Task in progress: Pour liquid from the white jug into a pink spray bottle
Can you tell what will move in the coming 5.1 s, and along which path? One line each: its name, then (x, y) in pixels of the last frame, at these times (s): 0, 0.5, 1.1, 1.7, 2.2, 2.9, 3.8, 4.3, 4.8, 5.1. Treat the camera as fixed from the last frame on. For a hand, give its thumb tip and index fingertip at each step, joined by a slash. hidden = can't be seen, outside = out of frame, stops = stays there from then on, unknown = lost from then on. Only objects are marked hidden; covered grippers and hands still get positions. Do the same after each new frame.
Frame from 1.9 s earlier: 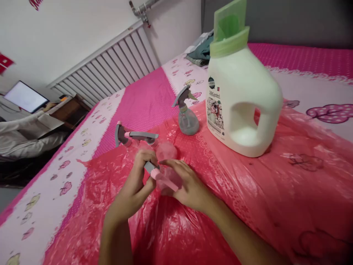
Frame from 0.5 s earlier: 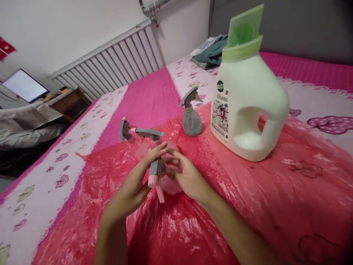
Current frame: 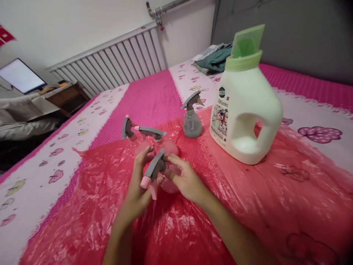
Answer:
grey and pink spray head: (154, 169) (155, 164) (159, 162) (156, 162) (160, 161) stops
left hand: (163, 176)/(149, 148) (168, 183)/(158, 166) (169, 183)/(161, 167) (169, 184)/(161, 166) (169, 186)/(162, 168) (159, 184)/(156, 167) (165, 169)/(164, 159) (168, 174)/(166, 154) (162, 169)/(153, 147) (164, 171)/(155, 144)
right hand: (159, 168)/(154, 162) (158, 173)/(162, 167) (155, 172)/(165, 165) (159, 172)/(161, 160) (159, 172)/(163, 167) (158, 174)/(163, 165) (165, 170)/(159, 164) (162, 171)/(159, 162) (158, 182)/(160, 164) (160, 181)/(160, 164)

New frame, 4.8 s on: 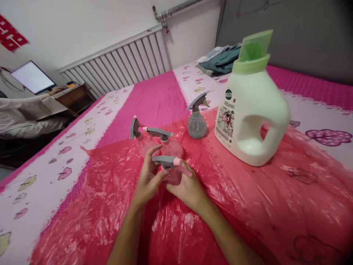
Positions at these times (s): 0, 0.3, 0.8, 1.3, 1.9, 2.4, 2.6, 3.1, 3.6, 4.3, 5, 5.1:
pink spray bottle: (173, 176) (174, 175) (174, 175) (176, 175) (172, 174) (171, 176) (170, 177) (172, 175) (170, 176) (164, 183) (171, 186) (174, 187)
grey and pink spray head: (167, 162) (168, 160) (168, 161) (169, 162) (159, 170) (154, 173) (152, 174) (158, 172) (154, 168) (167, 171) hidden hidden
left hand: (170, 167)/(161, 146) (172, 169)/(162, 143) (172, 170)/(173, 155) (170, 167)/(168, 158) (169, 174)/(171, 164) unknown
right hand: (165, 180)/(166, 163) (166, 179)/(166, 162) (166, 179)/(163, 162) (166, 178)/(168, 161) (166, 183)/(168, 161) (162, 185)/(168, 156) (161, 180)/(165, 159) (166, 188)/(169, 153) (162, 187)/(170, 151) (161, 177)/(159, 171) unknown

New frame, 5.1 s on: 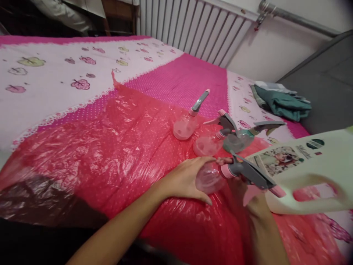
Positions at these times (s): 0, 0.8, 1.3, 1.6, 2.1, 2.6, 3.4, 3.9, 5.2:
pink spray bottle: (210, 177) (211, 179) (206, 173) (179, 144) (156, 117) (154, 118) (156, 117) (166, 116) (166, 116)
grey and pink spray head: hidden hidden (244, 163) (205, 115) (164, 95) (163, 92) (165, 91) (179, 87) (179, 87)
left hand: (214, 204)/(216, 160) (215, 203)/(215, 166) (216, 199)/(214, 154) (190, 161)/(180, 127) (163, 127)/(152, 106) (158, 130)/(143, 106) (159, 131)/(147, 111) (156, 123)/(131, 94) unknown

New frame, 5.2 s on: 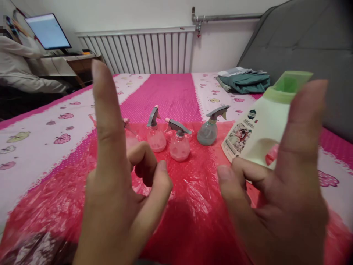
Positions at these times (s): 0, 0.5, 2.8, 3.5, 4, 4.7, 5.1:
white detergent jug: (259, 132) (259, 132) (288, 176) (280, 183) (268, 177) (272, 182) (274, 184)
translucent green jug cap: (287, 86) (287, 86) (290, 106) (237, 136) (223, 134) (212, 143) (214, 149)
left hand: (167, 164)/(103, 79) (173, 165)/(146, 92) (175, 166)/(177, 166) (286, 130)/(268, 131) (264, 108)/(234, 123) (240, 138)/(208, 140) (254, 158)/(236, 117)
right hand: (220, 166)/(290, 96) (213, 162)/(251, 105) (314, 182)/(315, 202) (300, 200)/(295, 193) (281, 193)/(284, 190) (282, 195)/(280, 196) (280, 195)/(282, 196)

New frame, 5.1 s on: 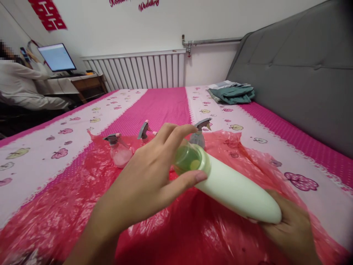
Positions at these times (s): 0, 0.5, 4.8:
pink spray bottle: (121, 155) (121, 155) (182, 224)
grey and pink spray head: (113, 138) (113, 138) (187, 197)
white detergent jug: (234, 189) (239, 190) (242, 175)
translucent green jug cap: (189, 160) (167, 149) (125, 191)
left hand: (204, 168)/(196, 135) (158, 135)/(158, 142) (182, 203)/(188, 184)
right hand: (248, 201)/(252, 202) (254, 201)/(257, 204) (178, 222)/(187, 190)

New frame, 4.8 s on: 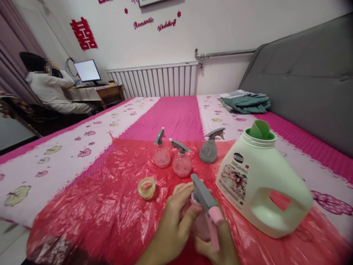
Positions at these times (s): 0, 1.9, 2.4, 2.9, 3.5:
pink spray bottle: (201, 223) (195, 219) stops
grey and pink spray head: (205, 199) (191, 191) (149, 164) (122, 168) (104, 173)
left hand: (200, 204)/(204, 188) (200, 204)/(189, 197) (164, 168)/(166, 166) (138, 169)/(141, 164) (114, 165)/(112, 171)
right hand: (192, 226)/(200, 195) (183, 222)/(201, 203) stops

